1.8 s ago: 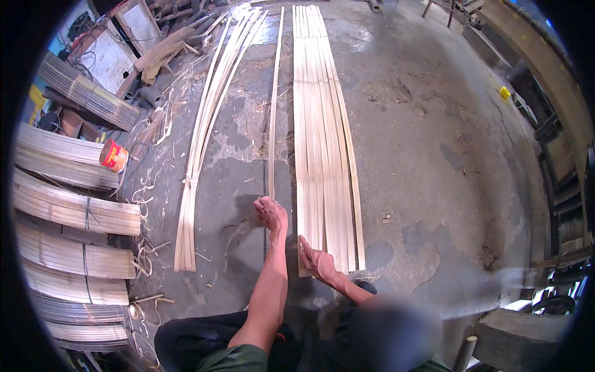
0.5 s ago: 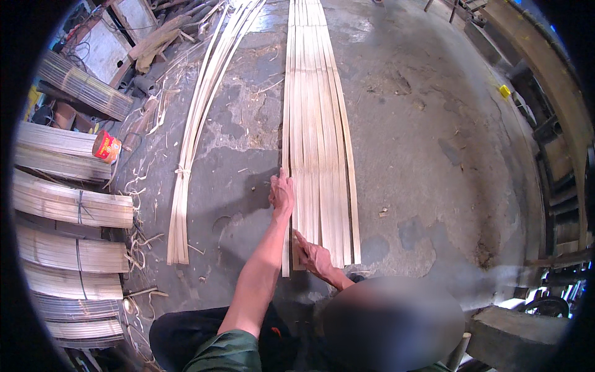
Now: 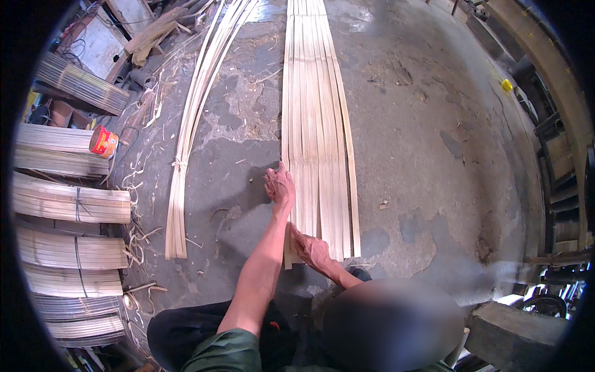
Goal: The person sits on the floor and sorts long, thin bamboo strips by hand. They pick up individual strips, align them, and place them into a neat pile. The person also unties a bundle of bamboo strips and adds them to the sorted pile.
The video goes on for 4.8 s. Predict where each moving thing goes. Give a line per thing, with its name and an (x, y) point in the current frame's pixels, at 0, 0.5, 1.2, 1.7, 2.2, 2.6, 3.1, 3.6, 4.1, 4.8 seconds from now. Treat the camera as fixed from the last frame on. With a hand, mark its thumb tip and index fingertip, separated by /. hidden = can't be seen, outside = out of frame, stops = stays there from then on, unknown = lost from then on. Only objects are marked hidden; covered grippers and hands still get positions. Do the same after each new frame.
long thin bamboo strip: (347, 113) (347, 113) (347, 113) (347, 113) (347, 113) (347, 113) (352, 115) (421, 117) (435, 131) (424, 139)
left hand: (288, 173)/(280, 164) (290, 175)/(283, 165) (287, 172)/(281, 161) (311, 179)/(309, 162) (329, 188)/(328, 167) (334, 197)/(337, 180) (339, 199)/(342, 182) (336, 200)/(338, 183) (338, 198)/(340, 182) (335, 197)/(334, 177)
right hand: (297, 242)/(294, 224) (296, 242)/(296, 222) (297, 243)/(295, 222) (310, 233)/(314, 212) (318, 231)/(324, 213) (341, 221)/(349, 208) (346, 221)/(352, 205) (400, 202)/(395, 204) (408, 224)/(408, 225) (404, 215)/(411, 208)

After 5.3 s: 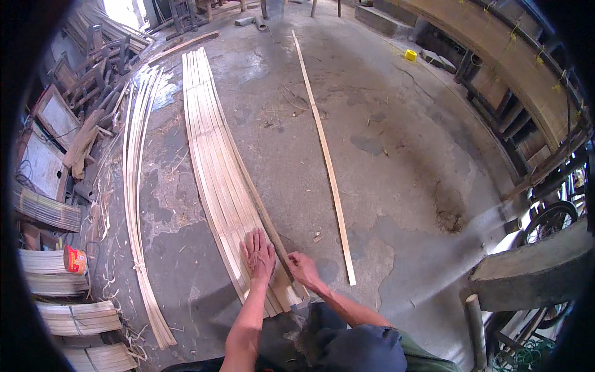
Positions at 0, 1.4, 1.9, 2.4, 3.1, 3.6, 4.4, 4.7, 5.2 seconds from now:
long thin bamboo strip: (247, 179) (363, 128) (352, 136) stops
long thin bamboo strip: (241, 181) (241, 181) (241, 181) (250, 174) (339, 159) (350, 158) (344, 163) stops
long thin bamboo strip: (235, 181) (235, 181) (235, 181) (235, 181) (235, 181) (237, 184) (324, 147) (365, 129) (387, 120)
left hand: (270, 247)/(259, 231) (269, 248)/(258, 233) (263, 246)/(252, 233) (269, 244)/(257, 233) (269, 246)/(255, 231) (271, 244)/(259, 230) (294, 236)/(283, 223) (284, 243)/(282, 234) (276, 250)/(275, 241)
right hand: (287, 261)/(289, 256) (433, 198)/(436, 195) (294, 261)/(295, 255) (296, 248)/(296, 251) (360, 245)/(368, 234) (373, 249)/(380, 239) (364, 227)/(370, 216) (417, 208)/(420, 198) (450, 181)/(452, 171)

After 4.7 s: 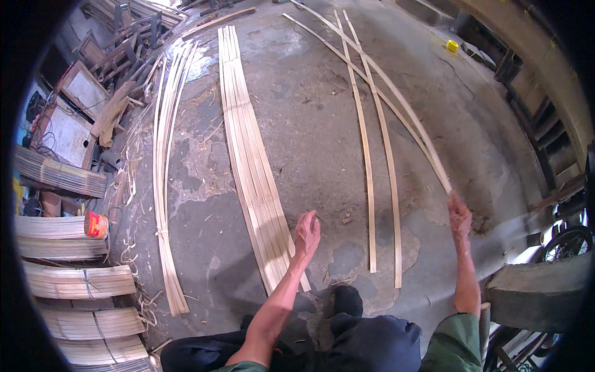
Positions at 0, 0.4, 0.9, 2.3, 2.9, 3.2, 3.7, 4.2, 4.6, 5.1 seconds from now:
long thin bamboo strip: (410, 113) (431, 108) (409, 116) stops
long thin bamboo strip: (264, 158) (264, 158) (264, 158) (357, 144) stops
long thin bamboo strip: (258, 158) (258, 158) (258, 158) (258, 158) (258, 158) (256, 163) (335, 133) (400, 128) (400, 120) (402, 120)
left hand: (315, 221)/(314, 211) (307, 227)/(306, 218) (279, 223)/(276, 216) (279, 226)/(270, 221) (290, 224)/(279, 216) (285, 223)/(274, 218) (276, 223)/(265, 218) (274, 230)/(264, 223) (268, 231)/(256, 221) (263, 229)/(246, 222)
right hand: (451, 203)/(456, 193) (486, 181)/(489, 171) (341, 233)/(340, 222) (363, 236)/(371, 224) (330, 247)/(332, 237) (293, 262)/(294, 253) (364, 215)/(368, 207) (443, 210)/(450, 201) (465, 197)/(471, 188) (289, 250)/(292, 244)

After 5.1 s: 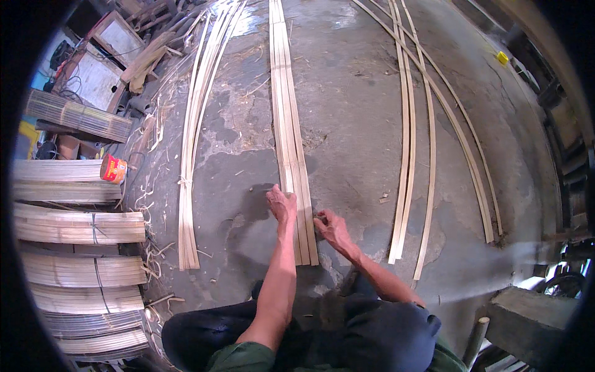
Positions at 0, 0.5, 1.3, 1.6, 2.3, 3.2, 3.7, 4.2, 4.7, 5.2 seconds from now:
long thin bamboo strip: (297, 128) (318, 125) (433, 138) (431, 139) (438, 139) stops
long thin bamboo strip: (291, 128) (291, 128) (291, 128) (287, 124) (375, 112) (476, 116) (475, 122) (467, 113) stops
long thin bamboo strip: (284, 128) (284, 128) (284, 128) (284, 128) (284, 128) (284, 128) (283, 123) (289, 130) (292, 131) (383, 113)
left hand: (291, 195)/(275, 185) (304, 199)/(290, 190) (296, 199)/(290, 191) (296, 199)/(292, 191) (327, 187)/(318, 176) (288, 196)/(274, 189) (283, 197)/(271, 188) (296, 193)/(293, 191) (307, 187)/(309, 196) (297, 189)/(303, 194)
right hand: (316, 221)/(319, 215) (347, 208)/(343, 210) (423, 220)/(432, 211) (425, 225)/(431, 218) (388, 208)/(386, 205) (497, 195)/(501, 188) (503, 192)/(509, 187) (321, 225)/(321, 221) (317, 228)/(319, 231) (381, 203)/(380, 196)

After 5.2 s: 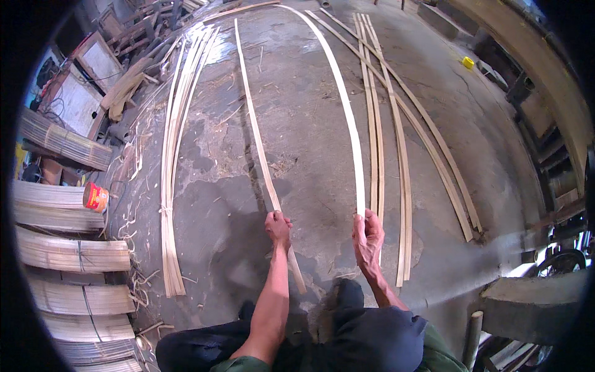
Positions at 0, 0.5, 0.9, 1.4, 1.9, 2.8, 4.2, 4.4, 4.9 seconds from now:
long thin bamboo strip: (353, 132) (377, 142) (375, 141) (375, 139) (375, 138) (375, 138) hidden hidden hidden
long thin bamboo strip: (261, 153) (265, 155) (272, 154) (371, 127) (422, 142) (432, 134) hidden hidden hidden
tied bundle of bamboo strips: (168, 162) (168, 162) (168, 162) (168, 162) (168, 162) (168, 162) (197, 174) (225, 170) (220, 198)
left hand: (278, 211)/(284, 215) (283, 212)/(286, 213) (291, 211)/(294, 214) (381, 201)/(383, 199) (361, 190)/(361, 179) (205, 267)/(205, 259) (228, 254)/(215, 255) (262, 248)/(250, 252) (245, 286)/(244, 279)
right hand: (357, 217)/(356, 211) (369, 223)/(377, 212) (369, 215)/(375, 207) (377, 235)/(378, 221) (429, 212)/(434, 205) (472, 216)/(477, 208) (285, 196)/(285, 190) (236, 207)/(242, 206) (237, 236)/(240, 237)

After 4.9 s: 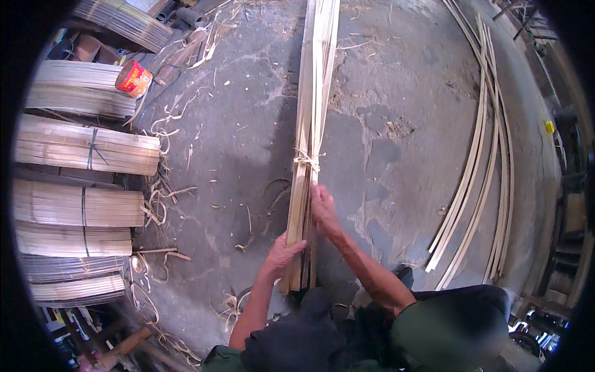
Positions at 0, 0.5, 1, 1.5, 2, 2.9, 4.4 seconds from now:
tied bundle of bamboo strips: (310, 130) (315, 140) (318, 145) (304, 170) (303, 170) (304, 173) (309, 173)
left hand: (306, 242)/(302, 231) (312, 244)/(306, 234) (303, 245)/(300, 237) (290, 272)/(285, 267) (303, 198)/(292, 182) (305, 195)/(299, 184) (302, 196)/(298, 184)
right hand: (315, 181)/(313, 182) (317, 172)/(319, 171) (333, 167)/(332, 158) (298, 181)/(295, 173) (303, 175)/(292, 170) (318, 176)/(312, 167) (306, 195)/(310, 190)

